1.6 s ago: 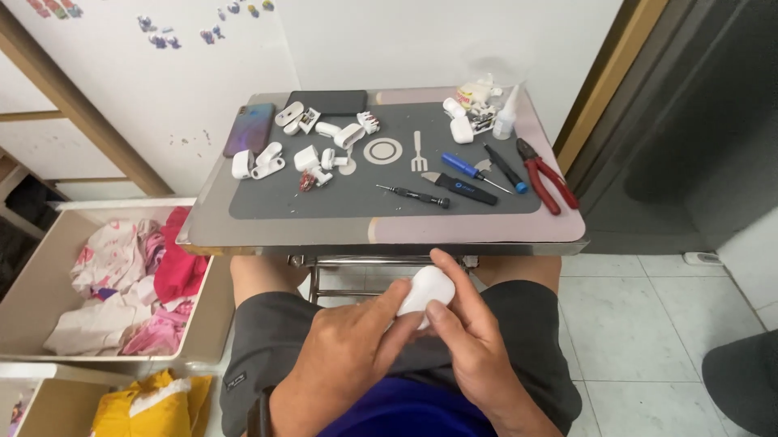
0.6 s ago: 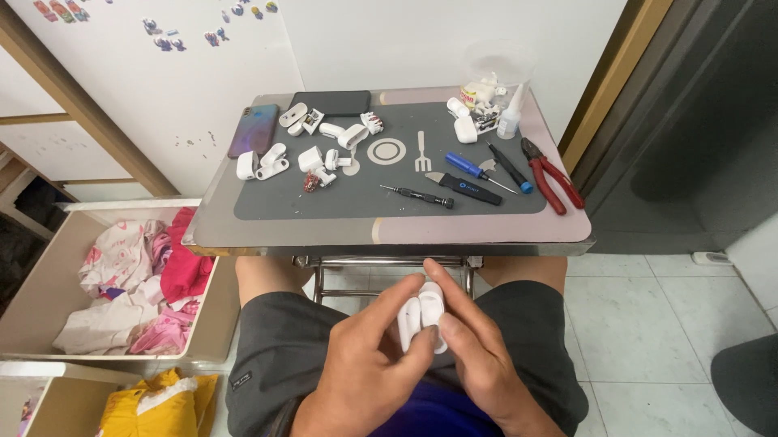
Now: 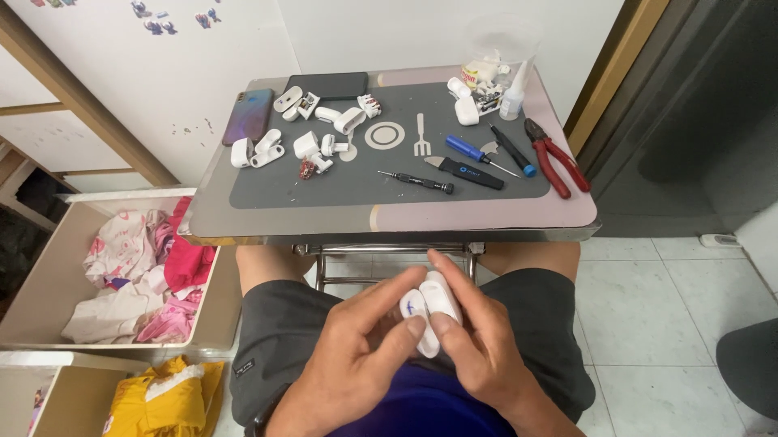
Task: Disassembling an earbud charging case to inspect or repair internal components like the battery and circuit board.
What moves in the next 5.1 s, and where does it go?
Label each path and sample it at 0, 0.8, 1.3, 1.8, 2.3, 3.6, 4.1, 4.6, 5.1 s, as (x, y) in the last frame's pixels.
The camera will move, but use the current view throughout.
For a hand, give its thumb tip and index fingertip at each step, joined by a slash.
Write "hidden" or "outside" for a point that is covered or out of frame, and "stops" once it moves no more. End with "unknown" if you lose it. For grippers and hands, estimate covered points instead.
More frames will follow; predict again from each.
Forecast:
white earbud charging case with blue mark inside lid: (429, 311) (442, 316) (441, 305) (441, 298) (441, 293) (391, 268) (395, 258) (386, 263) (413, 289)
left hand: (419, 325)/(424, 272) (434, 332)/(428, 270) (432, 314)/(426, 261) (431, 300)/(428, 258) (434, 304)/(432, 260) (382, 273)/(370, 235) (379, 273)/(362, 233) (378, 281)/(365, 239) (403, 281)/(410, 245)
right hand: (439, 316)/(428, 260) (452, 316)/(435, 267) (453, 306)/(444, 256) (489, 294)/(443, 255) (464, 313)/(452, 261) unknown

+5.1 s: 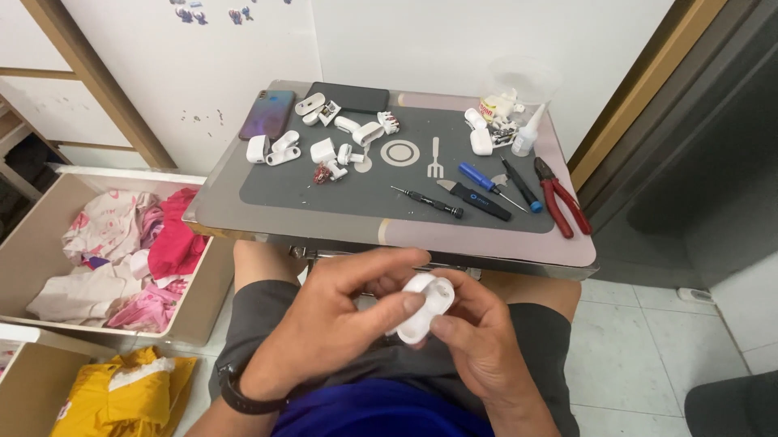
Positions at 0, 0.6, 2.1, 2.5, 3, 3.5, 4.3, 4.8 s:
white earbud charging case with blue mark inside lid: (423, 306) (412, 299) (503, 301) (470, 317) (471, 316) stops
left hand: (419, 297)/(428, 263) (409, 280)/(415, 282) (486, 315)/(486, 287) (439, 285)/(451, 288) (443, 286)/(454, 289) (447, 277)/(462, 292) (441, 273)/(455, 280) (446, 275)/(461, 288)
right hand: (431, 319)/(421, 277) (420, 315)/(414, 273) (488, 329)/(501, 282) (469, 350)/(474, 292) (469, 348)/(477, 291) (477, 340)/(476, 286) (474, 332)/(472, 296) (479, 330)/(472, 298)

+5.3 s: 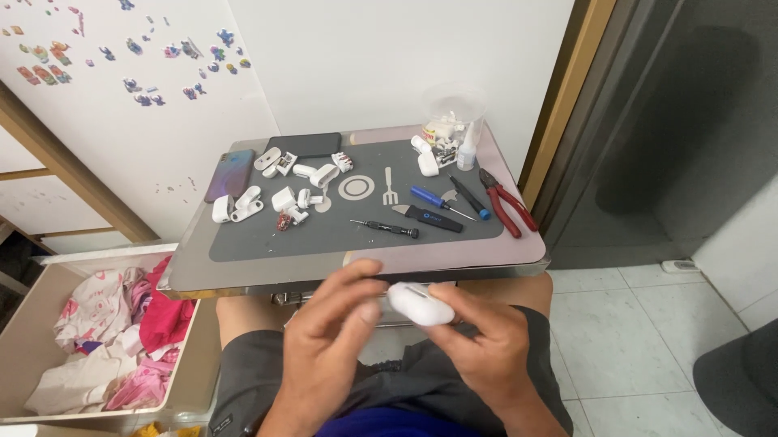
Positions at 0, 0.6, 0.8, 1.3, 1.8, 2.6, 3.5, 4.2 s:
white earbud charging case with blue mark inside lid: (421, 305) (410, 302) (410, 303) (410, 314) (409, 315) (402, 316) (406, 318) (404, 325)
left hand: (374, 308)/(386, 291) (395, 334)/(388, 286) (395, 333)/(390, 288) (399, 333)/(406, 295) (399, 335)/(411, 298) (396, 331)/(398, 290) (378, 334)/(397, 295) (398, 327)/(407, 326)
right hand: (426, 314)/(436, 294) (417, 336)/(422, 313) (415, 337)/(422, 315) (421, 335)/(433, 279) (418, 336)/(425, 288) (410, 337)/(416, 287) (420, 328)/(413, 284) (412, 320)/(395, 312)

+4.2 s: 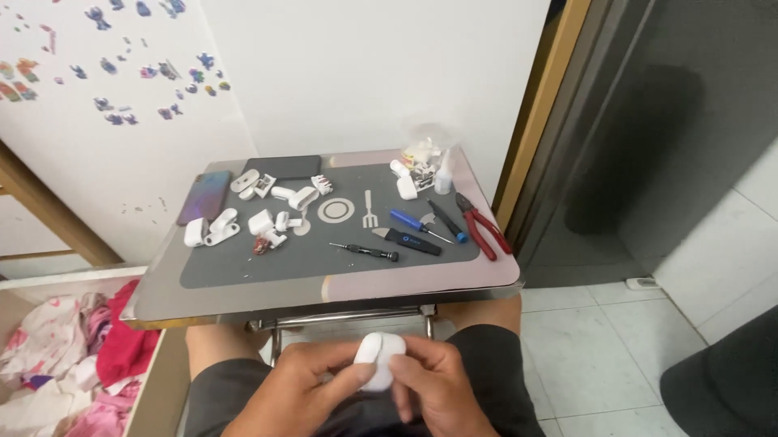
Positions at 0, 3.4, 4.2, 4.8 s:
white case lid with hinge prongs: (284, 221) (284, 221) (284, 221) (311, 229)
left hand: (373, 363)/(382, 361) (224, 212)/(206, 217) (257, 216)/(236, 194) (321, 225)/(313, 208)
right hand: (387, 354)/(369, 344) (346, 329)/(348, 314) (373, 270)/(379, 260) (369, 229)/(359, 228)

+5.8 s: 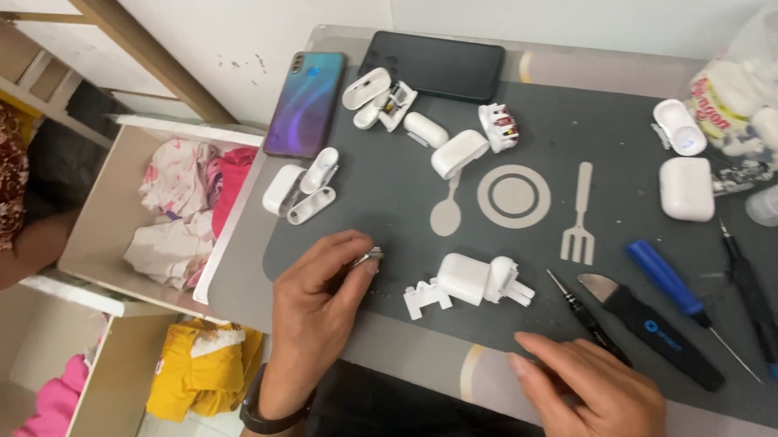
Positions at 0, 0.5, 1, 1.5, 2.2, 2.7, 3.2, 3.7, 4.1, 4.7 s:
empty white charging case shell: (463, 278) (463, 278) (463, 278) (456, 277) (541, 374) (538, 352) (521, 343) (516, 337) (508, 340) (515, 336)
battery and circuit assembly with yellow tape: (368, 256) (371, 243) (371, 243) (371, 243) (371, 243) (371, 243) (371, 243) (367, 243) (353, 261) (493, 370)
left hand: (371, 261)/(377, 250) (336, 263)/(346, 263) (484, 321)/(461, 259) (450, 289)/(463, 263) (462, 365)/(454, 322) (386, 276)/(367, 243) (370, 269)/(346, 229) (376, 261)/(361, 224) (372, 287)/(343, 244) (483, 389)/(493, 342)
right hand: (526, 346)/(520, 343) (538, 363)/(527, 342) (520, 355)/(516, 334) (503, 296)/(496, 267) (510, 384)/(495, 321) (502, 355)/(527, 330) (502, 348)/(515, 308) (515, 350)/(526, 321) (520, 353)/(535, 313) (505, 376)/(500, 338)

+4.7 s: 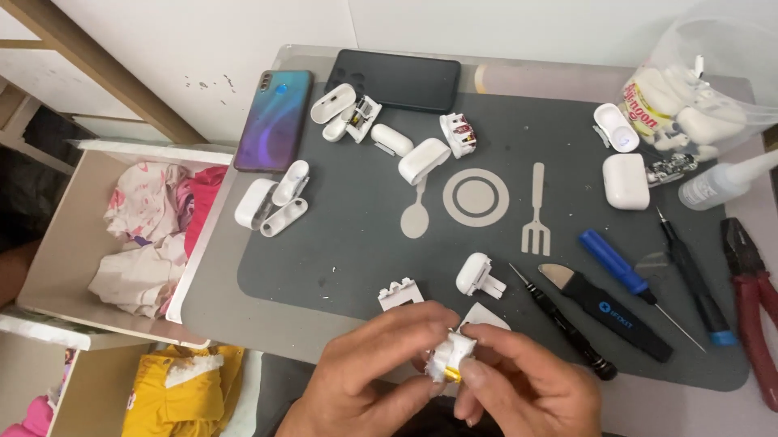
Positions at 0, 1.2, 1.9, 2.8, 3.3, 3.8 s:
battery and circuit assembly with yellow tape: (451, 358) (450, 434) (552, 412) outside outside outside
white plastic inner bracket: (400, 295) (400, 295) (392, 300) outside outside outside
left hand: (443, 377)/(448, 331) outside (387, 301)/(395, 269) outside outside outside
right hand: (467, 366)/(461, 331) (445, 418)/(448, 392) (553, 423)/(550, 375) outside outside outside

